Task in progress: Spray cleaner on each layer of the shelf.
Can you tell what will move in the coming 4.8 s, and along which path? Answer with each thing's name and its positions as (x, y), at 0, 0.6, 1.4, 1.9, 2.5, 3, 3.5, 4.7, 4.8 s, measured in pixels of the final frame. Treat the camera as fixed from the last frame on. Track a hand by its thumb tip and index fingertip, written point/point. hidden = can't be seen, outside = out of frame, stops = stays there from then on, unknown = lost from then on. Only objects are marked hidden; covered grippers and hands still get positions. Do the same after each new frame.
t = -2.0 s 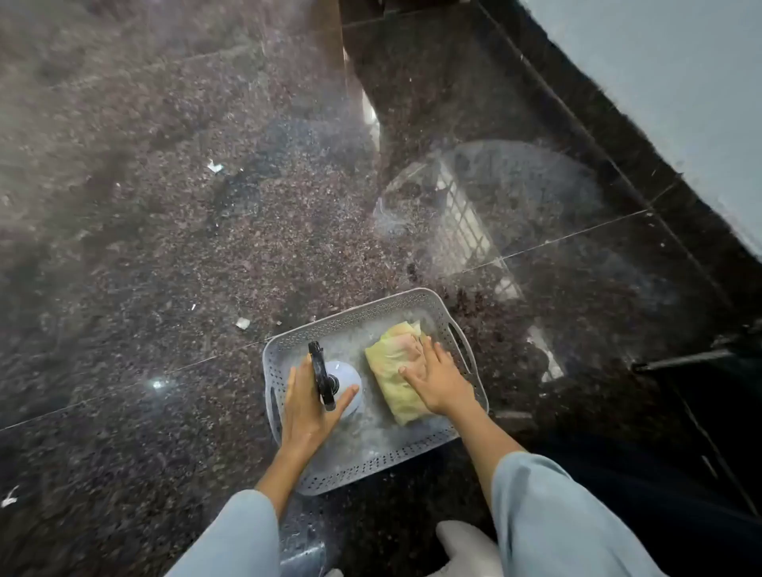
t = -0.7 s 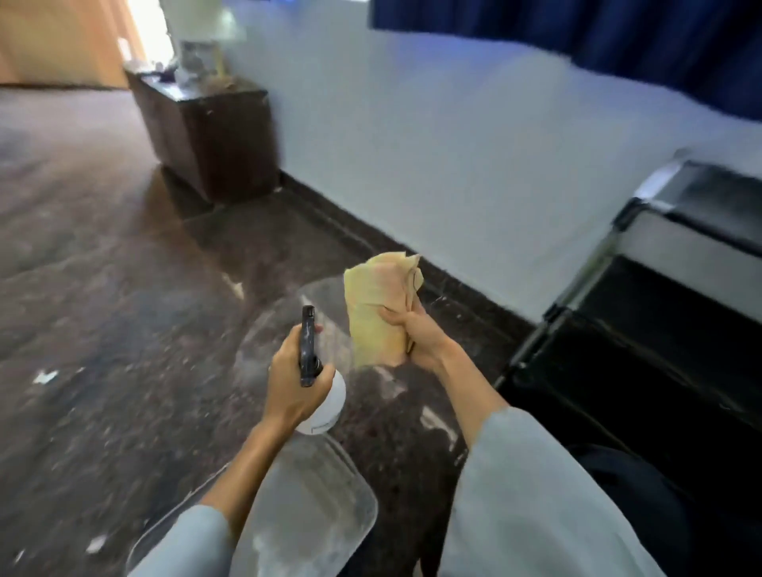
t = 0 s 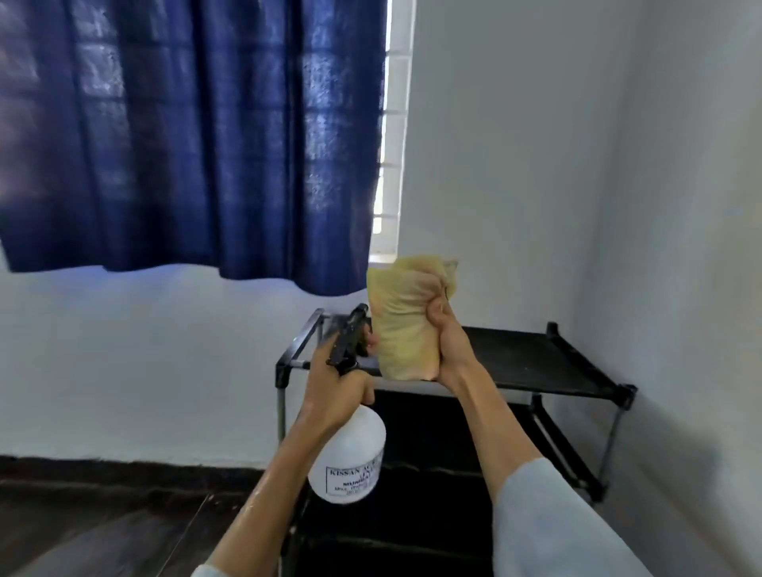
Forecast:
white spray bottle with black trigger: (349, 426) (421, 427) (452, 441) (475, 459) (462, 490) (449, 458) (311, 440) (324, 411) (329, 409)
folded yellow rag: (407, 318) (460, 326) (481, 330) (506, 341) (526, 341) (517, 340) (528, 342) (546, 344) (549, 344)
left hand: (366, 388)/(376, 346) (438, 323)/(446, 344) (477, 337)/(481, 366) (502, 351)/(502, 382) (500, 393)/(492, 424) (488, 365)/(485, 390) (337, 376)/(346, 372) (355, 322)/(350, 347) (354, 320)/(350, 345)
right hand: (426, 297)/(411, 294) (480, 307)/(465, 305) (501, 312)/(486, 310) (526, 323)/(511, 318) (548, 323)/(536, 317) (541, 324)/(527, 315) (549, 321)/(527, 314) (568, 324)/(544, 315) (571, 324)/(547, 315)

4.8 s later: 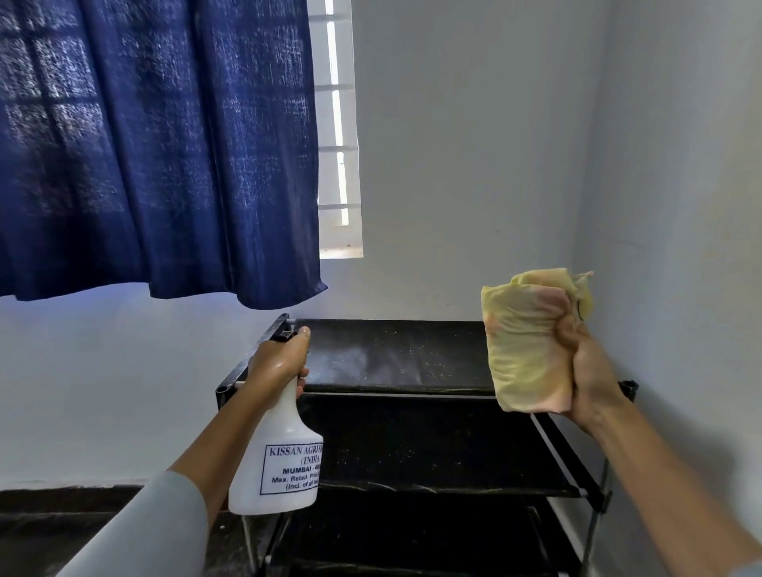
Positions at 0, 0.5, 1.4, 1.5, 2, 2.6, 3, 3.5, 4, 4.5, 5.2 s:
white spray bottle with black trigger: (280, 435) (300, 453) (351, 425) (360, 426) (380, 437) (430, 435) (455, 418) (470, 423) (446, 446) (317, 527) outside
folded yellow rag: (531, 341) (558, 345) (586, 353) (589, 355) (616, 365) (658, 370) (672, 367) (666, 372) (643, 376) (495, 408) (455, 491)
left hand: (305, 329)/(304, 358) (347, 350)/(345, 379) (382, 329)/(379, 353) (385, 328)/(385, 354) (420, 347)/(420, 369) (470, 343)/(472, 370) (489, 334)/(492, 356) (513, 341)/(513, 358) (509, 349)/(501, 375) (371, 428)/(374, 434) (298, 473)/(288, 493)
right hand: (555, 317)/(527, 307) (584, 320)/(555, 313) (616, 328)/(592, 317) (621, 330)/(592, 317) (647, 344)/(616, 326) (694, 349)/(676, 330) (707, 349)/(690, 329) (697, 354)/(684, 334) (676, 357)/(649, 334) (519, 376)/(487, 374) (463, 453)/(449, 453)

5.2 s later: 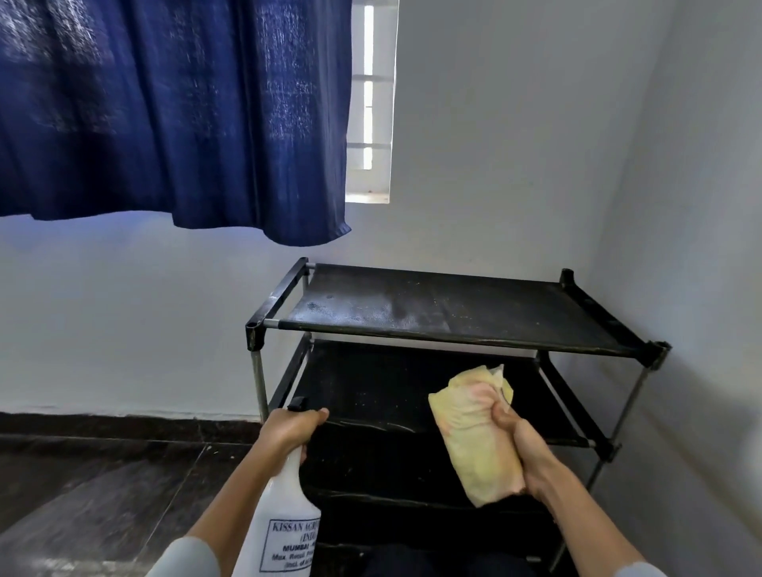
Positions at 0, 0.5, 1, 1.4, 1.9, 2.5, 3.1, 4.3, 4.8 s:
white spray bottle with black trigger: (283, 506) (310, 499) (339, 488) (365, 480) (399, 482) (449, 476) (473, 478) outside (302, 547)
folded yellow rag: (476, 434) (503, 420) (520, 421) (541, 421) (573, 434) (601, 451) (621, 466) (481, 533) (480, 561)
left hand: (324, 409)/(314, 427) (358, 424)/(348, 431) (391, 428)/(379, 427) (409, 429)/(407, 427) (441, 434)/(440, 432) (494, 427)/(491, 429) (520, 433)/(514, 434) (285, 515)/(294, 509) (323, 494)/(319, 504)
right hand: (488, 400)/(470, 400) (518, 396)/(498, 392) (536, 395)/(516, 391) (559, 396)/(537, 390) (595, 408)/(571, 398) (623, 429)/(605, 417) (643, 445)/(625, 429) (496, 491)/(481, 512) (497, 527)/(477, 530)

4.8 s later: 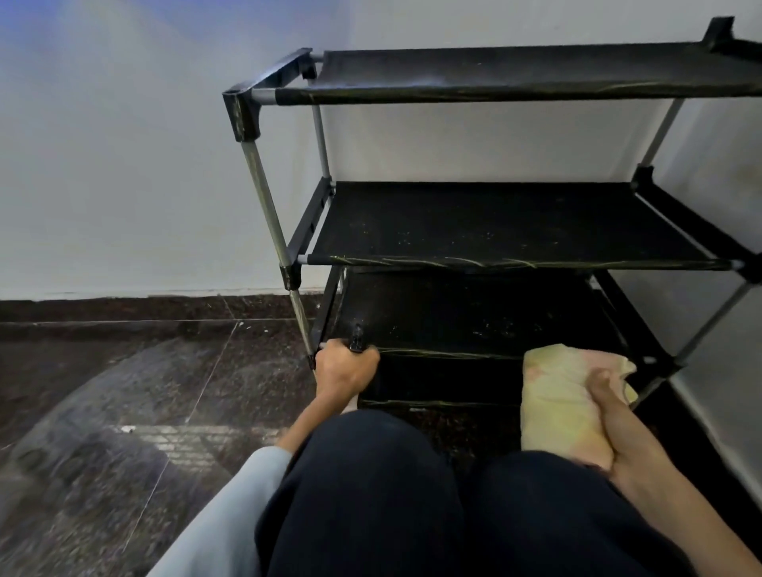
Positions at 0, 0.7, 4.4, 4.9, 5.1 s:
white spray bottle with black trigger: (352, 399) (366, 418) (534, 397) (444, 436) (404, 469)
folded yellow rag: (569, 404) (583, 409) (676, 450) (637, 441) (578, 456)
left hand: (370, 346)/(367, 356) (391, 344)/(388, 357) (592, 364)/(586, 363) (475, 391)/(480, 390) (400, 414)/(411, 406)
right hand: (598, 367)/(561, 375) (610, 364)/(570, 366) (742, 425)/(695, 415) (694, 411)/(625, 391) (608, 422)/(564, 414)

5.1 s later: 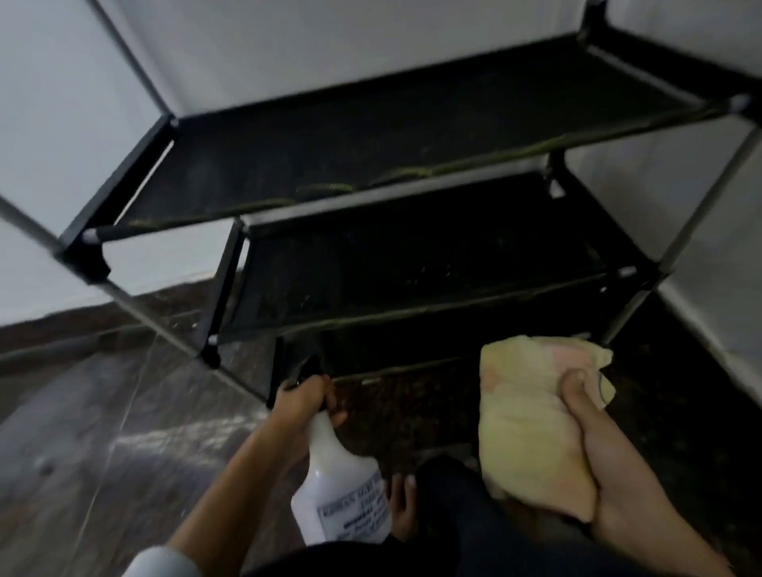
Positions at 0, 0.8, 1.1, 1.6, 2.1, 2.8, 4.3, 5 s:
white spray bottle with black trigger: (333, 473) (276, 496) (289, 489) (321, 471) (352, 459) (380, 447) (450, 422) (453, 423)
folded yellow rag: (541, 425) (502, 434) (514, 432) (560, 428) (609, 433) (654, 443) (702, 459) (701, 451)
left hand: (326, 404)/(332, 394) (280, 408)/(290, 414) (302, 411)/(307, 413) (343, 389)/(347, 396) (369, 379)/(375, 388) (400, 370)/(408, 382) (518, 368)/(516, 367) (532, 375)/(525, 383)
right hand: (573, 375)/(522, 368) (538, 390)/(500, 388) (528, 377)/(496, 388) (583, 379)/(540, 390) (646, 383)/(590, 384) (694, 389)/(630, 383) (750, 403)/(679, 396) (754, 394)/(688, 387)

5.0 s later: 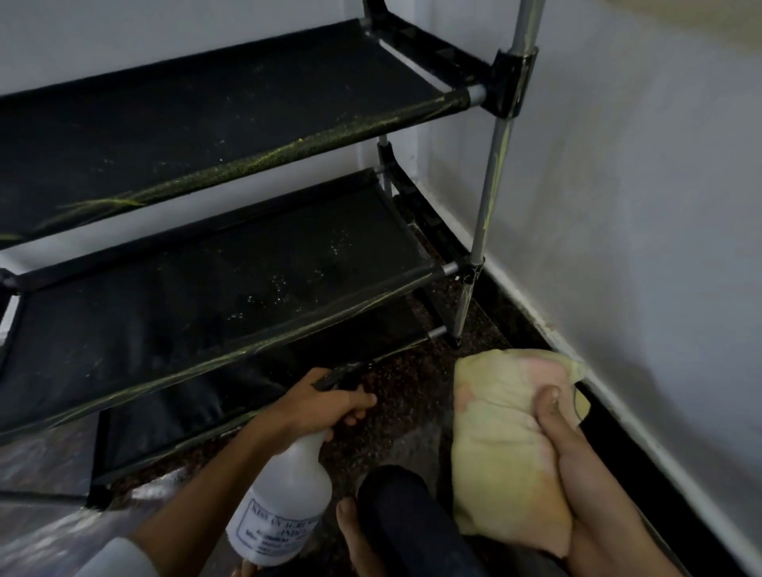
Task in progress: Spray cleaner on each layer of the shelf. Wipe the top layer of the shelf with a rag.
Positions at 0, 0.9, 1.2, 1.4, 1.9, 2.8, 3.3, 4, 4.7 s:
white spray bottle with black trigger: (289, 478) outside hidden hidden hidden hidden hidden hidden hidden
folded yellow rag: (513, 446) (548, 394) hidden hidden hidden hidden hidden outside hidden
left hand: (373, 396)/(366, 408) (142, 380)/(88, 379) unknown
right hand: (538, 385)/(505, 377) (674, 267)/(538, 274) unknown

